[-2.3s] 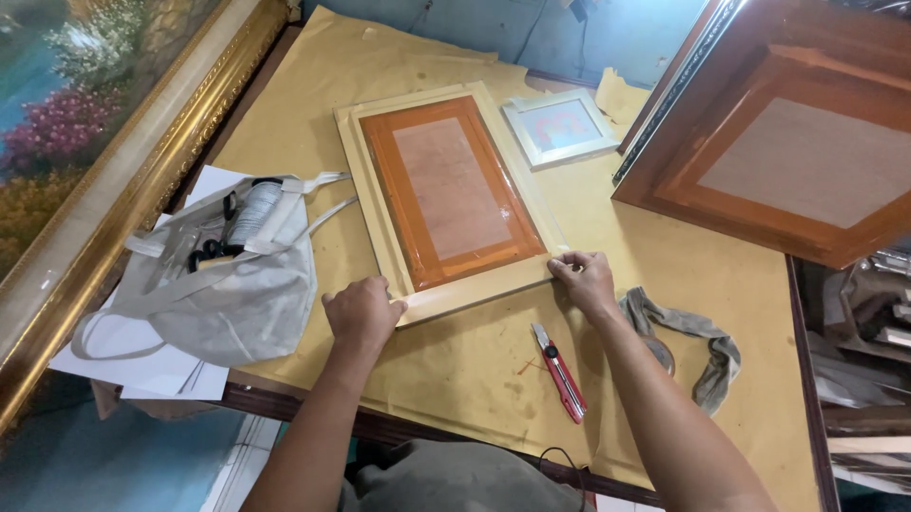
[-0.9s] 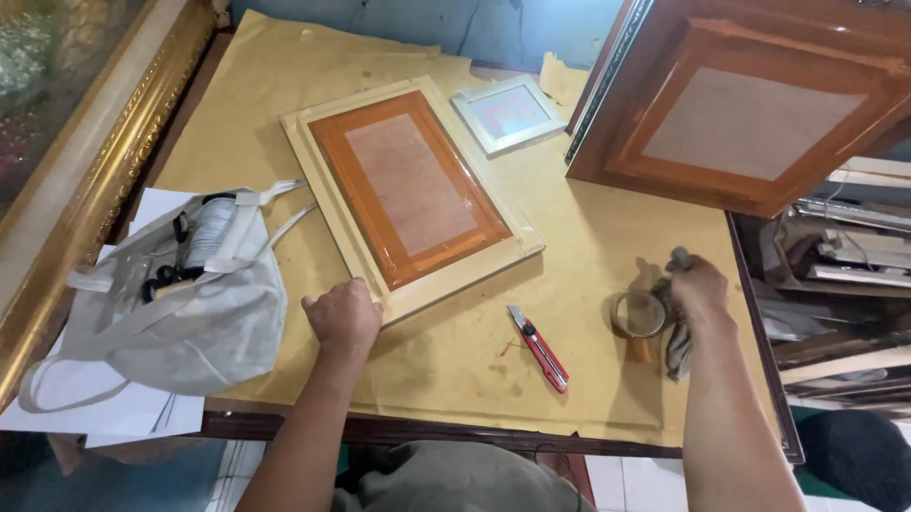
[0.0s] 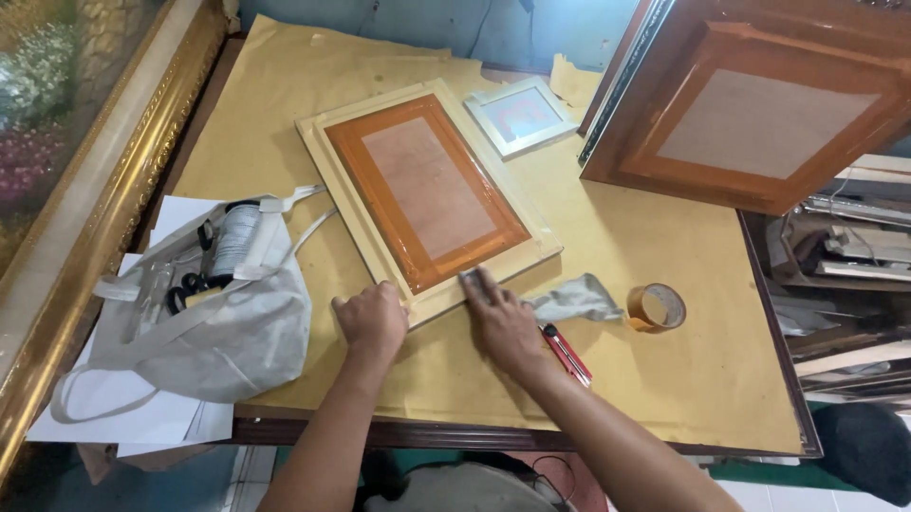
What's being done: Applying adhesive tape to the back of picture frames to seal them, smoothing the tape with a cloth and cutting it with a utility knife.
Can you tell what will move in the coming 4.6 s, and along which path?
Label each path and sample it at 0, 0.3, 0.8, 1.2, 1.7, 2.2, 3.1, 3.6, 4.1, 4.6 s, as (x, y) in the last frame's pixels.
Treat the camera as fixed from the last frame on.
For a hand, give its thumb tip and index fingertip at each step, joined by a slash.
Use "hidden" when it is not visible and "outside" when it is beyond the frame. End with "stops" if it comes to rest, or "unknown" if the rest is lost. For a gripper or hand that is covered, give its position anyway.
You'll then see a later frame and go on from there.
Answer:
grey cloth rag: (567, 299) (594, 283) (602, 288) (565, 313) (588, 302) (516, 326) (527, 326) (532, 326) (608, 301) (598, 303)
right hand: (473, 314)/(463, 279) (528, 290)/(532, 244) (533, 281)/(533, 235) (474, 325)/(461, 281) (510, 308)/(505, 268) (428, 340)/(412, 304) (428, 342)/(420, 310) (427, 335)/(418, 306) (550, 278)/(549, 239) (548, 371)/(535, 348)

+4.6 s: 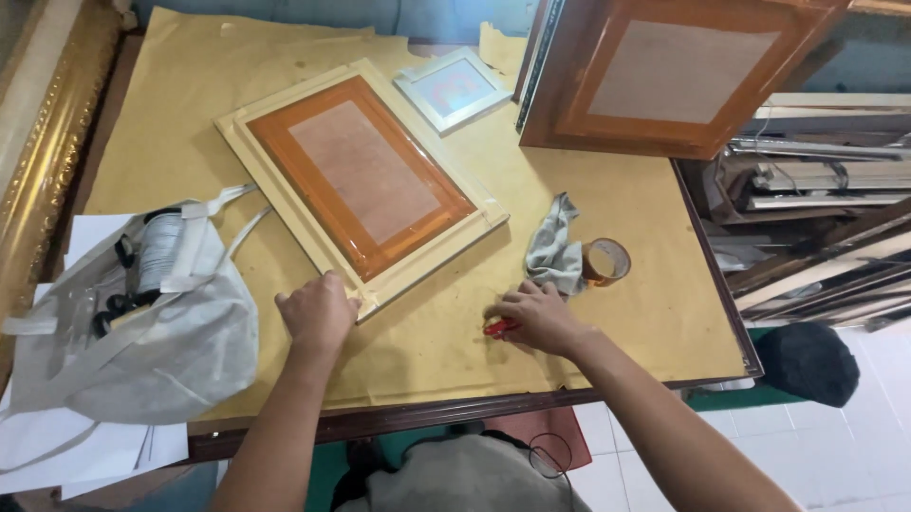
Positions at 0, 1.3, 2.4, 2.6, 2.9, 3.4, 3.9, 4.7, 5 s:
large picture frame with landscape and taped back: (362, 179) (362, 179) (362, 179) (362, 179) (362, 179) (362, 179) (362, 179) (368, 200) (357, 205)
red utility knife: (504, 326) (369, 305) (429, 337) (445, 322) (461, 316) stops
tan tape roll with red-printed core: hidden hidden hidden (334, 322) (354, 326) (458, 302) (518, 302) stops
left hand: (353, 303)/(337, 293) (349, 297)/(337, 289) (353, 303)/(337, 292) (352, 323)/(336, 310) (369, 337)/(342, 314) (493, 331)/(489, 297) (436, 307)/(431, 280) (311, 292)/(297, 309) (274, 275)/(300, 298)
right hand: (504, 337)/(490, 317) (393, 337)/(379, 299) (443, 356)/(449, 346) (463, 331)/(471, 321) (407, 342)/(393, 331) (473, 289)/(459, 272) (518, 272)/(512, 266) (467, 194)/(476, 219) (465, 198)/(473, 242)

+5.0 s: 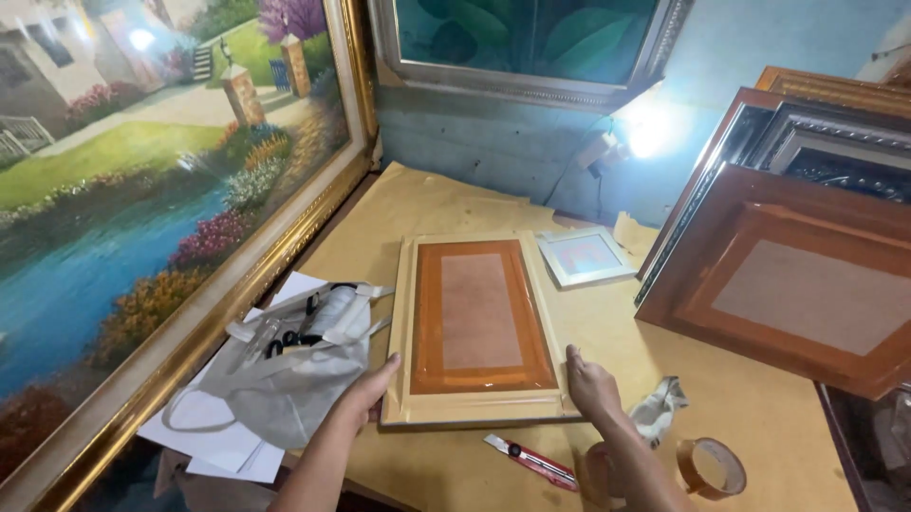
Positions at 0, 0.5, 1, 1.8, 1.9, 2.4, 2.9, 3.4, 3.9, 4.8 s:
large picture frame with landscape and taped back: (478, 321) (493, 234) (507, 215) (532, 315) (553, 316) (798, 276) (850, 307) (810, 295) (801, 303) (801, 303)
left hand: (399, 354)/(407, 381) (382, 274)/(371, 280) (310, 168)/(353, 204) (459, 169)/(460, 197) (468, 173)/(462, 201) (609, 190)/(557, 198) (691, 282)/(653, 271) (697, 296)/(652, 280) (606, 355)/(592, 345) (471, 395)/(463, 363)
right hand: (572, 344)/(569, 388) (572, 328)/(569, 366) (610, 264)/(580, 270) (666, 337)/(636, 351) (702, 336)/(671, 351) outside outside (843, 233)/(838, 223) (828, 331)/(823, 316) outside

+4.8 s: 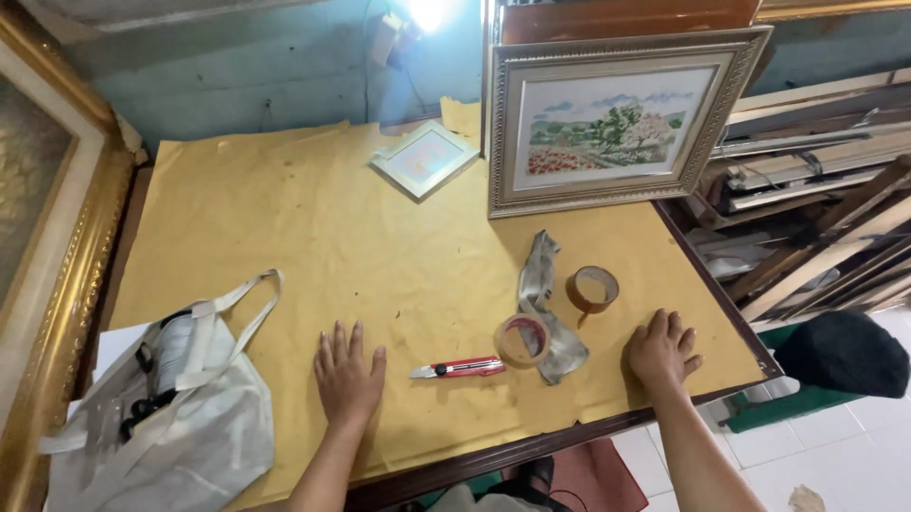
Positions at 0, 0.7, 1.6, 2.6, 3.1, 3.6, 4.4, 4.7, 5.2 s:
small white picture frame: (424, 159) (424, 159) (418, 163) (383, 301) (389, 280) (400, 297) stops
tan tape roll with red-printed core: (522, 340) (522, 340) (522, 340) (522, 340) (522, 340) (522, 340) (496, 316) (449, 304) (403, 327)
left hand: (380, 350)/(358, 324) (379, 345)/(358, 322) (375, 350)/(357, 325) (339, 335)/(331, 321) (352, 318)/(344, 308) (368, 327)/(351, 320) (399, 370)/(394, 345) (443, 341)/(436, 319) (410, 342)/(411, 314)
right hand: (648, 325)/(658, 315) (421, 249)/(415, 242) (405, 201)/(418, 188) (435, 281)/(457, 285) (466, 256)/(461, 270) (463, 291)/(467, 294) (503, 300)/(497, 287) (459, 310)/(453, 304) (420, 343)/(408, 291)

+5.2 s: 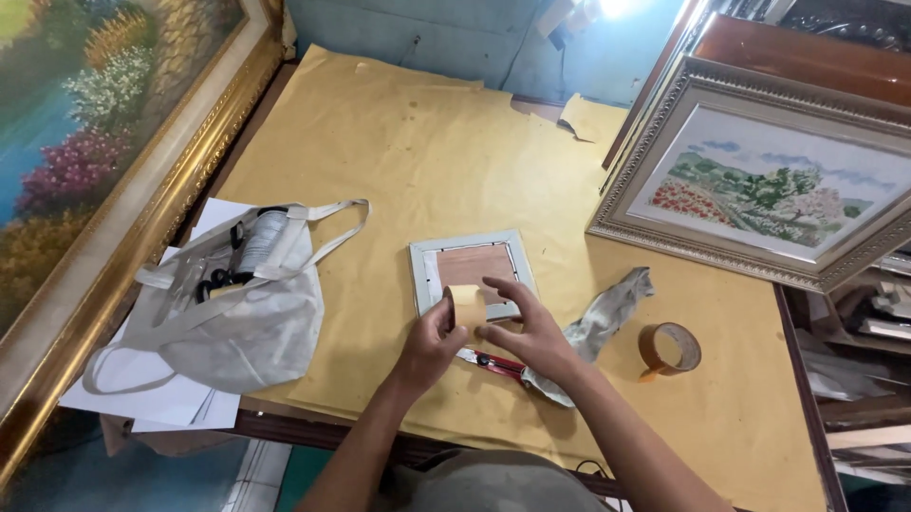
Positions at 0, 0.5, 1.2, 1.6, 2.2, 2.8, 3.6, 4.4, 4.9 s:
tan tape roll with red-printed core: (464, 309) (477, 326) (454, 304) (456, 301) (405, 304) (391, 310) stops
left hand: (470, 329)/(480, 302) (479, 311)/(482, 329) (475, 320)/(456, 293) (473, 322)/(462, 294) (429, 326)/(414, 291) (411, 313)/(403, 296) (409, 316)/(414, 296) stops
right hand: (477, 334)/(485, 278) (474, 349)/(468, 304) (482, 319)/(485, 273) (480, 323)/(477, 279) (516, 282)/(523, 266) (530, 293)/(533, 295) (530, 298)/(536, 298) (528, 297)/(535, 298) (529, 300)/(549, 285)

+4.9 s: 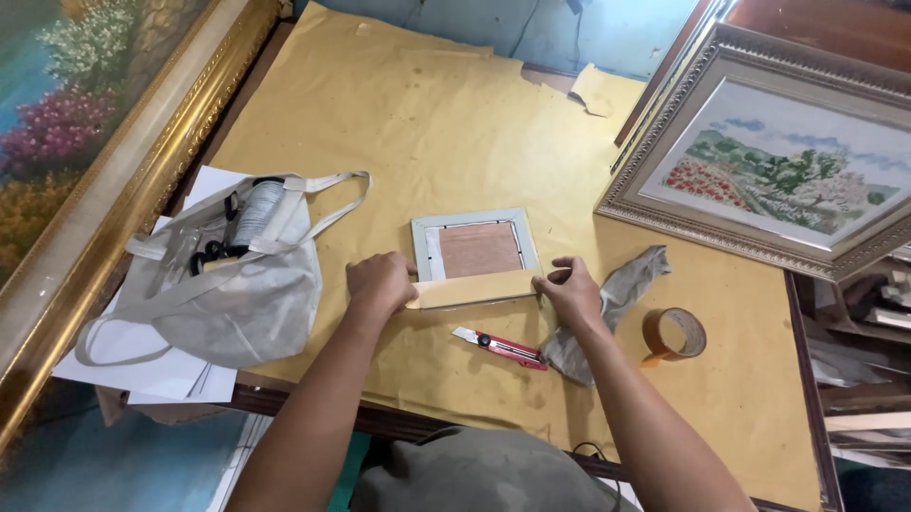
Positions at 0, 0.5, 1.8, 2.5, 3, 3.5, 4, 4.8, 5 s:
grey cloth rag: (609, 310) (609, 310) (535, 320) (501, 300) (542, 301) (479, 303) (474, 302) (517, 311) (492, 307)
left hand: (403, 293)/(413, 275) (403, 294)/(413, 277) (401, 286)/(416, 275) (401, 287)/(414, 273) (399, 287)/(413, 275) (398, 278)/(412, 273) (404, 276)/(417, 256) (396, 286)/(417, 258) (397, 286)/(419, 263)
right hand: (534, 282)/(555, 266) (535, 270)/(548, 265) (466, 298)/(460, 274) (445, 316)/(434, 289) (481, 341)/(481, 288) (430, 325)/(418, 302) (423, 317)/(416, 297) (478, 341)/(460, 283) (439, 313)/(429, 291)

